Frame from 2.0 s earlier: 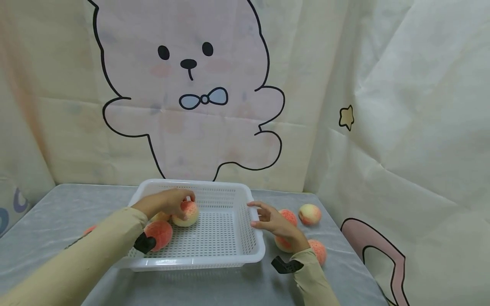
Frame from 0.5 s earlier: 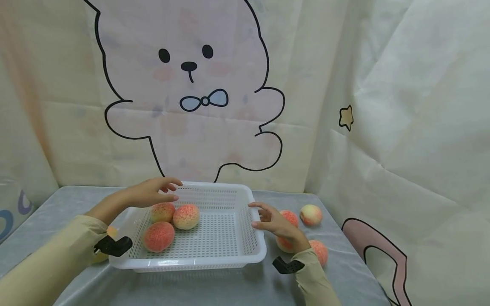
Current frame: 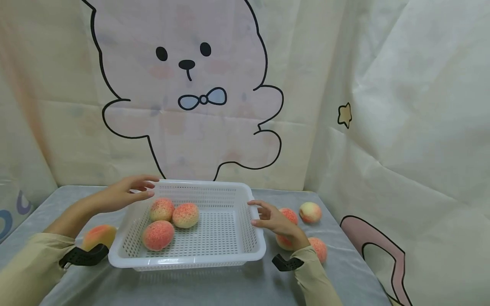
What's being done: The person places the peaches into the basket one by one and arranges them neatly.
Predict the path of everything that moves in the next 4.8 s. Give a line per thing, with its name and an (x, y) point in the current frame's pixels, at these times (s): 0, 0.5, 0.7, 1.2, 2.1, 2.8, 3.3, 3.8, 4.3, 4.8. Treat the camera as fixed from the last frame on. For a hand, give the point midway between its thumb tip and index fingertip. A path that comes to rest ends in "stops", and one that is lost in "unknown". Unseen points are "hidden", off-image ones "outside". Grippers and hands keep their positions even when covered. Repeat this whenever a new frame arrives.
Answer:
large yellow peach with red blush: (99, 241) (99, 241) (99, 241) (99, 241) (99, 242) (101, 201) (154, 202) (181, 223) (182, 240) (179, 245)
left hand: (159, 189) (129, 193) (117, 197) (104, 213) (105, 235) (102, 197) (159, 201) (188, 225) (189, 240) (184, 248)

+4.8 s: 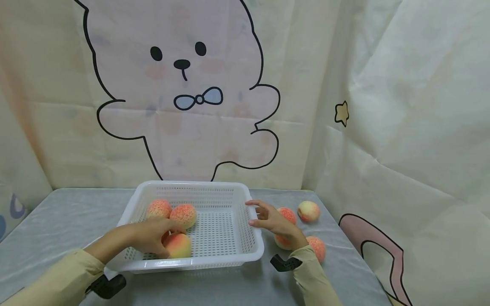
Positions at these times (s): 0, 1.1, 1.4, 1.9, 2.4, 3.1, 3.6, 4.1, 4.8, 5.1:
left hand: (182, 250) (170, 216) (146, 201) (127, 205) (132, 210) stops
right hand: (249, 214) (250, 214) (250, 214) (250, 214) (250, 214) (264, 216) (297, 220) (316, 229) (321, 246) (320, 245)

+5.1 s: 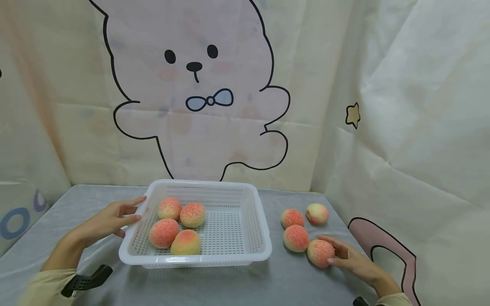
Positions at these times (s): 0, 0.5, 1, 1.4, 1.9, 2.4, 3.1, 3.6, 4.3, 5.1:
speckled pink peach: (321, 253) (321, 253) (327, 248) (321, 237) (291, 218) (238, 221) (219, 230) (218, 238) (213, 246) (213, 246)
right hand: (327, 249) (327, 249) (334, 243) (328, 232) (298, 215) (240, 218) (219, 229) (218, 236) (216, 242) (216, 228)

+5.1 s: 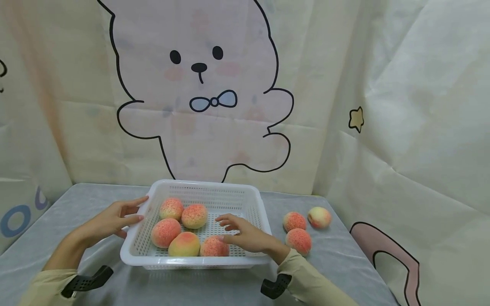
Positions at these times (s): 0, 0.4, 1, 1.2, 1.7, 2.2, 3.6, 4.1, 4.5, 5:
rosy red peach: (299, 241) (299, 241) (299, 241) (299, 241) (299, 241) (299, 241) (298, 234) (294, 223) (286, 218) (267, 213)
right hand: (218, 230) (232, 220) (272, 203) (285, 205) (302, 222) (305, 230) (303, 233) (299, 222) (291, 218) (273, 213)

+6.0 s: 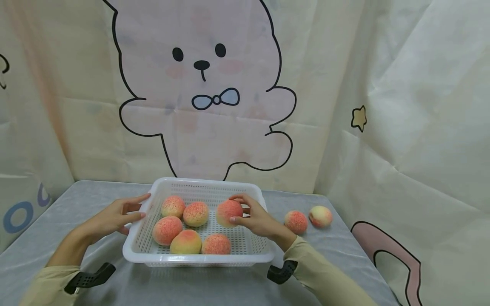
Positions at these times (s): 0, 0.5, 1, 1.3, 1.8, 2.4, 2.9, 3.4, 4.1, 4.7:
rosy red peach: (230, 213) (224, 219) (220, 222) stops
right hand: (230, 210) (224, 216) (222, 219) (221, 221) (220, 222) (221, 220) (219, 220) (220, 220) (238, 204) (269, 196)

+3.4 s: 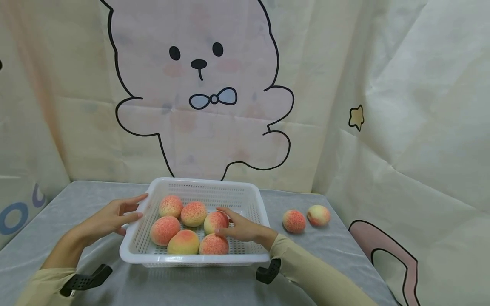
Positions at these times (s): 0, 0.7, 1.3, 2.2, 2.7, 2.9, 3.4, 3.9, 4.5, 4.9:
pale cream and pink peach: (318, 216) (318, 216) (318, 216) (318, 216) (318, 216) (318, 216) (318, 215) (317, 214) (314, 212) (315, 200)
right hand: (218, 220) (236, 203) (267, 195) (309, 200) (320, 202) (325, 206) (327, 210) (326, 209) (319, 209) (320, 198)

